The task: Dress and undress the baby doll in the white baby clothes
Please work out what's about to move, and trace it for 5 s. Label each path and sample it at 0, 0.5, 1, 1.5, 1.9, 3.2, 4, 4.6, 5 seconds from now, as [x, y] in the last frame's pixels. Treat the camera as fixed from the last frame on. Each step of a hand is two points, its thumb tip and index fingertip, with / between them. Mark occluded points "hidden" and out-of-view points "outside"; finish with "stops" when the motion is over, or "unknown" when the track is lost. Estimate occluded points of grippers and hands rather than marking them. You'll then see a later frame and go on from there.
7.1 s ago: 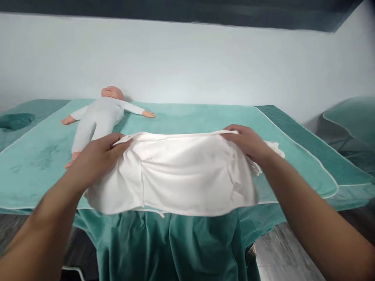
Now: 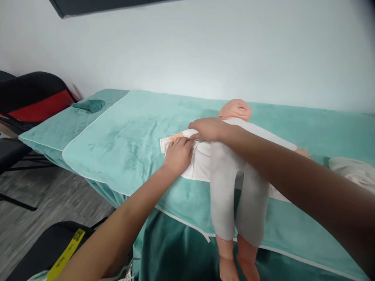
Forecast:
baby doll with white cloth body: [236, 160] [233, 156] [241, 157] [238, 157] [257, 167] [257, 167] [217, 166] [211, 164] [210, 165]
white printed baby shirt: [200, 162] [200, 151] [205, 154] [214, 145] [217, 149] [217, 149] [251, 166] [254, 164] [249, 164]
left hand: [191, 149]/[194, 144] [177, 120]/[175, 124] [217, 127]/[210, 125] [245, 112]/[243, 117] [232, 159]/[231, 155] unknown
right hand: [191, 137]/[191, 133] [195, 131]/[201, 131] [237, 112]/[233, 113] [252, 118]/[249, 131] [260, 122]/[252, 127] [242, 163]/[236, 154] [274, 157]/[275, 150] [282, 145]/[276, 145] [265, 147]/[267, 145]

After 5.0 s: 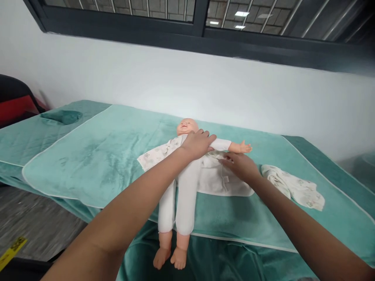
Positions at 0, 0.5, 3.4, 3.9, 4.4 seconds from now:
white printed baby shirt: [214, 173] [219, 167] [194, 165] stops
right hand: [223, 160]/[225, 158] [245, 145]/[247, 148] [237, 212]/[237, 206] [229, 190]/[228, 186] [203, 148]/[203, 139]

